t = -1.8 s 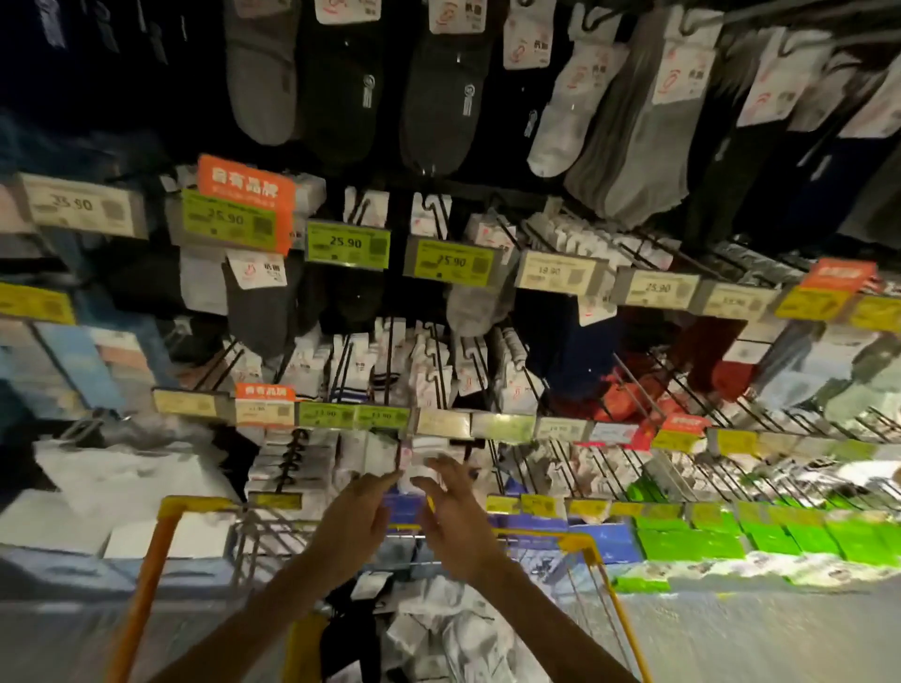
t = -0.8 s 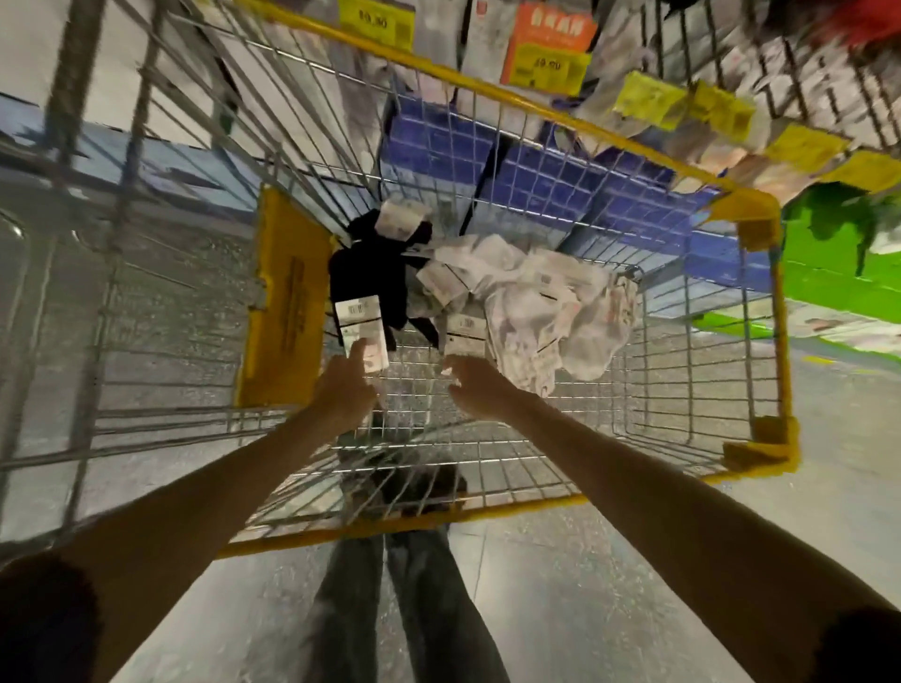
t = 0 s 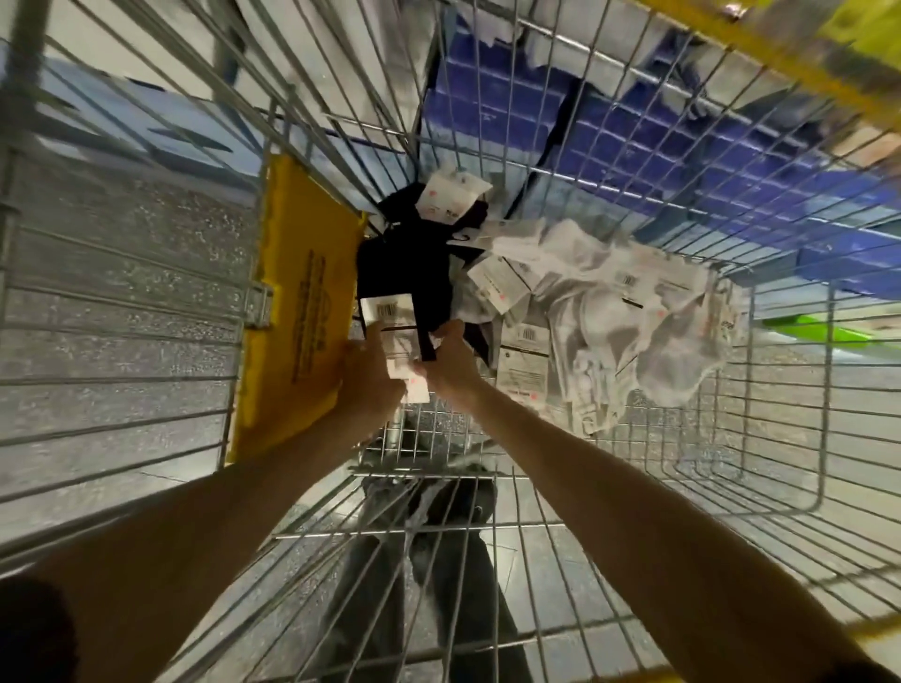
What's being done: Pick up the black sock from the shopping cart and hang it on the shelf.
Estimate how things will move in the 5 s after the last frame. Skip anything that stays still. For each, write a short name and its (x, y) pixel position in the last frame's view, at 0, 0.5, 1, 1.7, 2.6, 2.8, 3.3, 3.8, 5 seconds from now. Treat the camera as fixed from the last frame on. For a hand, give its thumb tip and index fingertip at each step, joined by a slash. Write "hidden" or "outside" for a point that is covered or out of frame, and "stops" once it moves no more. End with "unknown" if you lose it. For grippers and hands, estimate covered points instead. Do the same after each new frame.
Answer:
black sock pair with white hook tag: (394, 307) (445, 382) (404, 359) (397, 344) (381, 388) (435, 383) (399, 375) (394, 386) (349, 317)
black sock pair with white hook tag: hidden hidden hidden (414, 257) (535, 340) (528, 320) (443, 353) (504, 355) (406, 377)
left hand: (384, 390)/(387, 323) (456, 407)/(458, 347) (416, 349)/(406, 334) (414, 313)/(405, 309) (384, 355)/(355, 336) (439, 349)/(412, 319) (413, 358)/(411, 316) (379, 318)/(336, 272) (391, 337)/(372, 305)
right hand: (420, 364)/(439, 336) (486, 382)/(473, 377) (455, 297)/(445, 283) (432, 286)/(438, 234) (608, 349)/(608, 326) (595, 320)/(577, 304) (432, 355)/(458, 264) (492, 327)/(487, 296) (451, 254)/(455, 186)

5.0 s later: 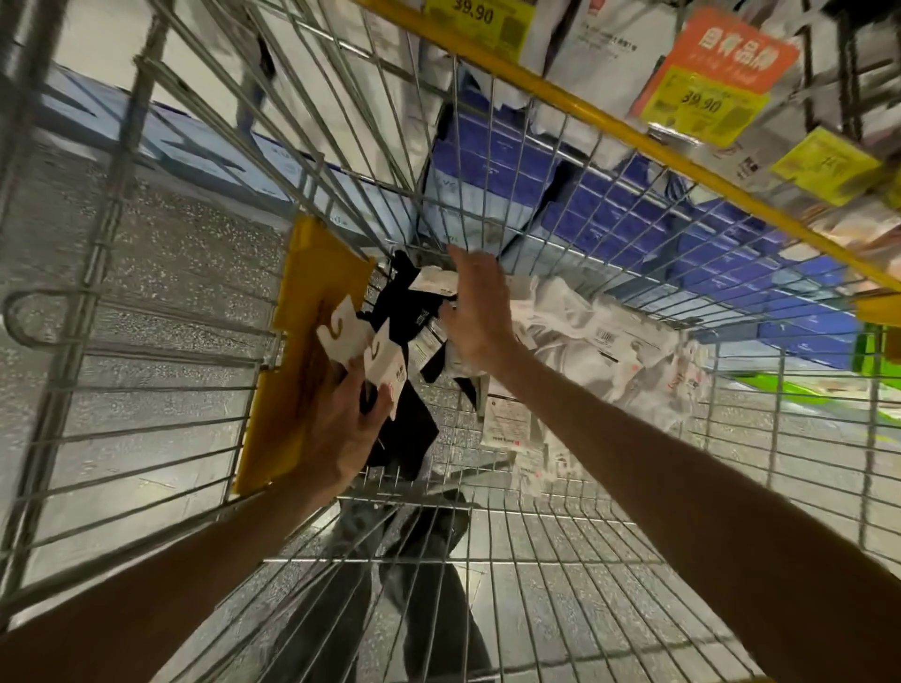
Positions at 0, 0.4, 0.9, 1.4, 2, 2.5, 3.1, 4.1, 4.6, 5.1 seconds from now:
black sock pair with white hook tag: (352, 359) (329, 344) (369, 332) hidden hidden hidden hidden hidden hidden hidden
black sock pair with white hook tag: (398, 415) (388, 402) (432, 367) hidden hidden hidden hidden hidden hidden hidden
left hand: (388, 379)/(372, 346) (374, 369)/(351, 336) (394, 284)/(365, 249) unknown
right hand: (449, 303)/(458, 243) (451, 283)/(460, 283) outside unknown

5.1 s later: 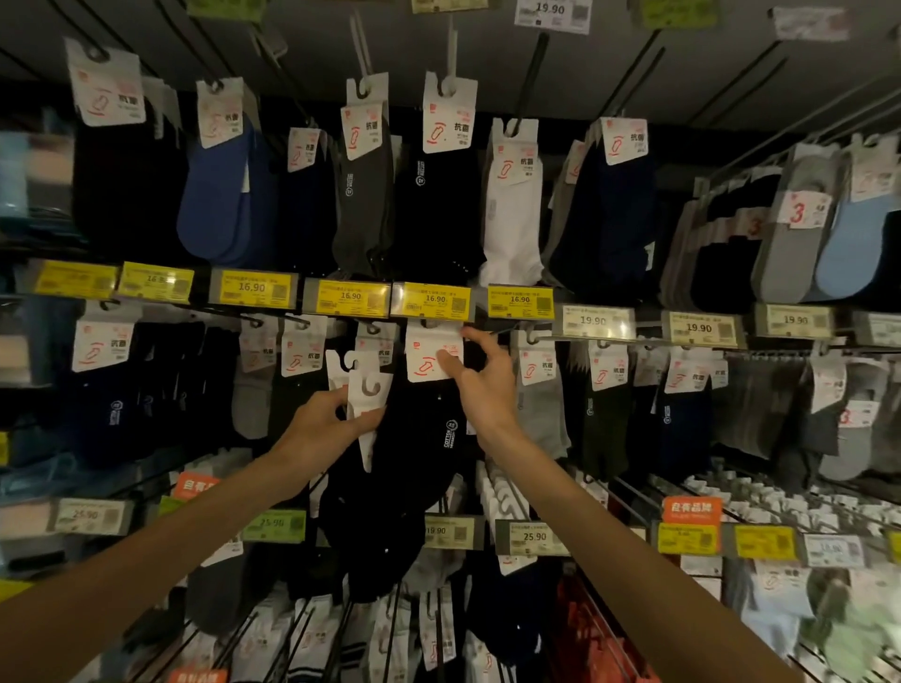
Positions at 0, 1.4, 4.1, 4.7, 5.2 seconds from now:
black sock pair with white hook tag: (345, 472) (302, 480) outside outside (260, 649)
black sock pair with white hook tag: (374, 486) (336, 492) outside outside (313, 594)
dark blue sock pair with logo: (429, 423) (428, 395) stops
left hand: (383, 409)/(387, 390) (341, 407)/(344, 397) (241, 584)/(266, 590) (261, 646)/(257, 647) (284, 571)/(285, 560)
right hand: (444, 351)/(459, 328) (404, 405)/(391, 413) (375, 573)/(372, 571) (348, 633)/(355, 621) (360, 565)/(362, 560)

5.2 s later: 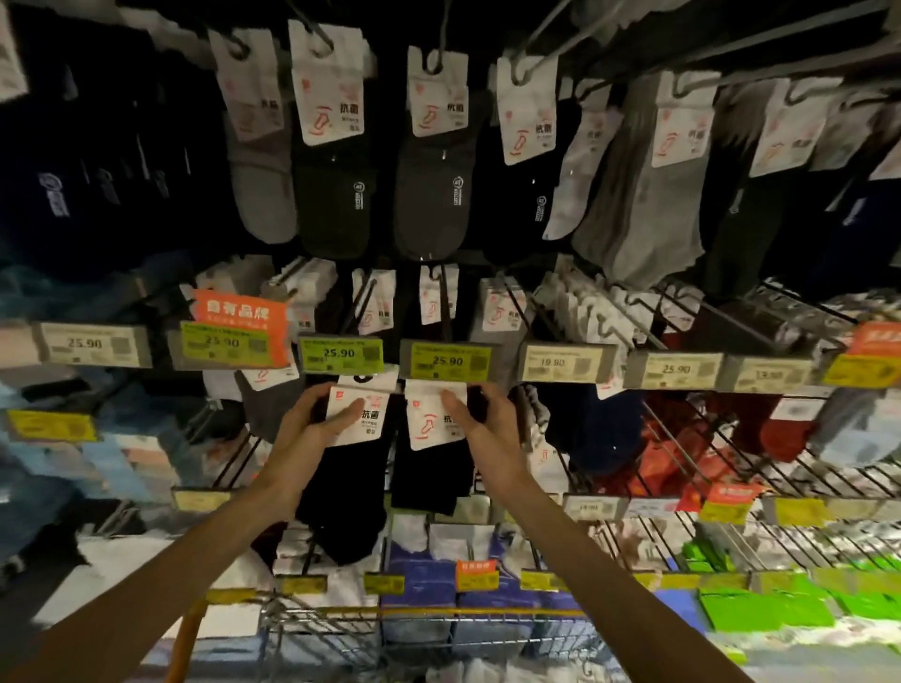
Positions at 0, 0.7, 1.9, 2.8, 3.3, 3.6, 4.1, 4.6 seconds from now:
black sock pair with white hook tag: (349, 479) (372, 463) (408, 445) (451, 463) (451, 414) (452, 293) stops
black sock pair with white hook tag: (434, 453) (438, 413) (447, 312) (447, 312) (447, 312) hidden hidden hidden
left hand: (359, 404)/(354, 389) (371, 398)/(368, 398) (395, 403)/(390, 405) (442, 388)/(428, 362) (429, 383)/(420, 354) (405, 411)/(412, 376) (394, 421)/(416, 385) (391, 433)/(416, 401)
right hand: (448, 396)/(449, 391) (455, 372)/(454, 373) (448, 394)/(426, 399) (460, 393)/(473, 370) (461, 396)/(484, 367) (450, 427)/(440, 384) (426, 390)/(424, 398) (444, 388)/(447, 405)

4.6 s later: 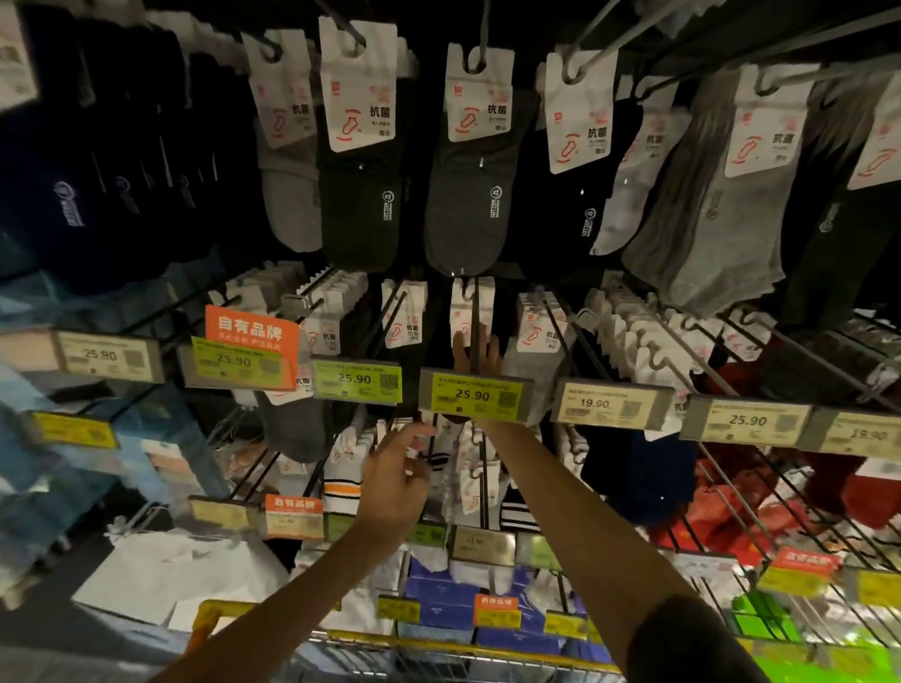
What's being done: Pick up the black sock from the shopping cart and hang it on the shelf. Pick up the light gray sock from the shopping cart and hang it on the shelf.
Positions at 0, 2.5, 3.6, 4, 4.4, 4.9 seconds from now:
left hand: (411, 463)/(439, 430) outside outside outside outside outside
right hand: (472, 414)/(475, 434) outside outside outside outside outside

